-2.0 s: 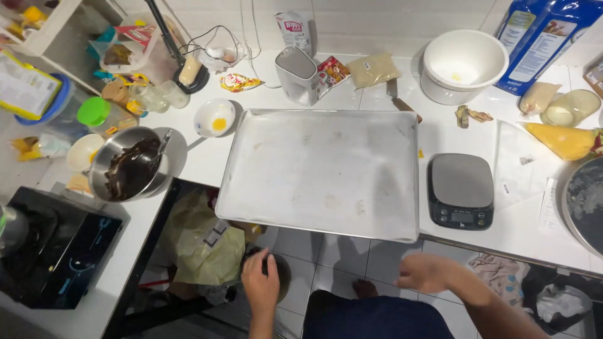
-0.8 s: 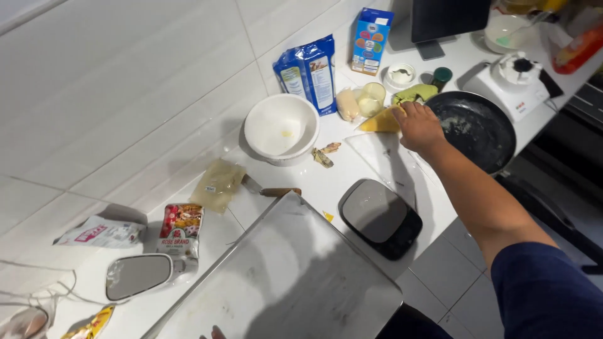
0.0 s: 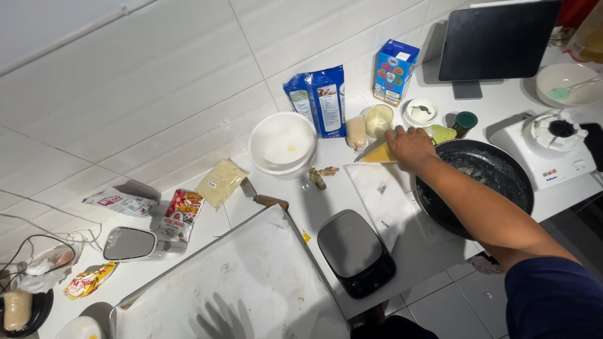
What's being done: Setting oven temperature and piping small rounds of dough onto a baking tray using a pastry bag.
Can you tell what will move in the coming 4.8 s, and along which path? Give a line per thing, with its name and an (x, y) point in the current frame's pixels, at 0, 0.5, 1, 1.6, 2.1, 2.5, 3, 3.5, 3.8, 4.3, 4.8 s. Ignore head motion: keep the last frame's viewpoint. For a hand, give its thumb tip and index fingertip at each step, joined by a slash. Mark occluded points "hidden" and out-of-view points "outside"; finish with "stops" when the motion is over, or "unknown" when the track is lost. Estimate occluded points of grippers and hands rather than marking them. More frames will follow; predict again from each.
yellow dough-filled piping bag: (383, 153) (411, 336) outside outside outside outside outside outside outside outside outside
knife with wooden handle: (257, 197) (257, 197) (257, 197) (257, 197) (257, 197) (257, 197) (257, 197) (257, 197) (261, 199) (279, 193) (371, 240)
left hand: (235, 308)/(210, 303) (353, 318)/(358, 270) outside outside outside outside outside outside outside outside outside
right hand: (402, 158)/(394, 140) (409, 299)/(408, 270) outside outside outside outside outside (313, 332)/(302, 307) (261, 210)/(280, 202) (291, 203)/(296, 199) (372, 293)/(386, 265)

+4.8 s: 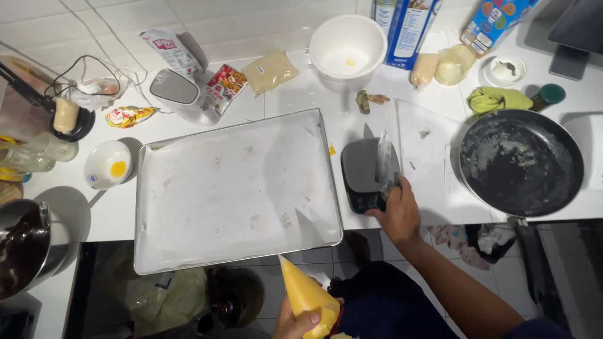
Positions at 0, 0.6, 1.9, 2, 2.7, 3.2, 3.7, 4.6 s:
yellow dough-filled piping bag: (308, 297) (369, 265) (386, 215) (386, 215) (388, 213) (386, 204) stops
knife with wooden handle: (386, 171) (445, 170) (420, 214) (420, 214) (419, 213) stops
digital kitchen scale: (368, 174) (362, 138) stops
left hand: (320, 313)/(319, 286) (382, 285)/(370, 265) (395, 237)/(373, 218) (395, 237)/(373, 217) (395, 233)/(378, 212) (389, 219)/(397, 195) (386, 224)/(392, 198) (390, 224)/(393, 199)
right hand: (367, 214)/(391, 195) (432, 201)/(432, 205) (461, 245)/(429, 218) (462, 244)/(429, 218) (458, 239)/(429, 215) (456, 234)/(428, 211) (457, 235)/(429, 211) (454, 231)/(434, 214)

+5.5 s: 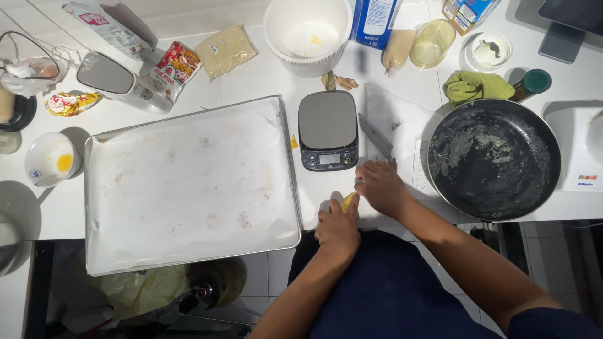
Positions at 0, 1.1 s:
yellow dough-filled piping bag: (346, 202) (328, 228)
left hand: (348, 227)/(354, 198) (331, 230)/(328, 217)
right hand: (361, 185)/(364, 190) (357, 276)/(384, 228)

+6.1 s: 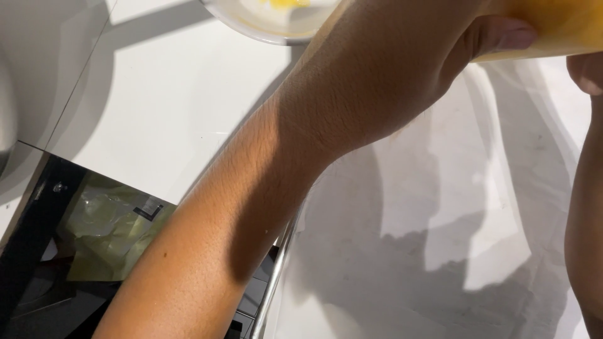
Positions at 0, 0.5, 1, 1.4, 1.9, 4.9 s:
yellow dough-filled piping bag: (561, 26) (578, 19) outside (598, 60) (599, 65) (550, 164)
left hand: (526, 20)/(493, 27) (531, 14)/(492, 11) outside (564, 67)/(522, 20) (393, 160)/(387, 89) (462, 159)/(459, 83)

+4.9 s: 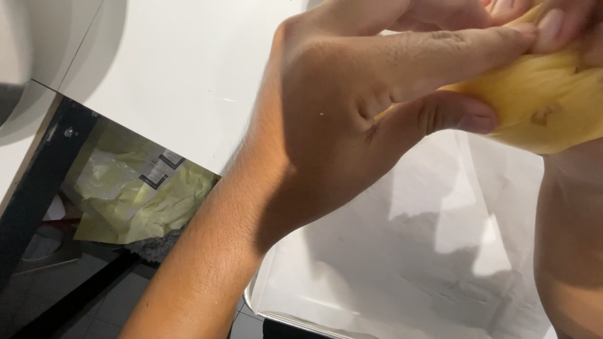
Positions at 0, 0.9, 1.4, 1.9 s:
yellow dough-filled piping bag: (532, 99) (539, 95) (549, 53) (556, 100)
left hand: (454, 96)/(459, 27) (456, 88)/(457, 24) (416, 117)/(411, 52) (257, 281)/(252, 233)

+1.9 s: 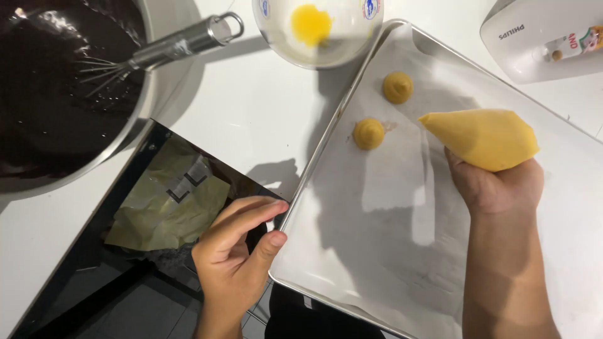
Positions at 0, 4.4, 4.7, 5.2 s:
yellow dough-filled piping bag: (488, 137) (421, 155) (415, 171) outside
left hand: (283, 231)/(281, 206) (274, 315)/(271, 307) outside outside
right hand: (505, 138)/(509, 128) (475, 115)/(455, 126) (455, 153)/(451, 156) outside

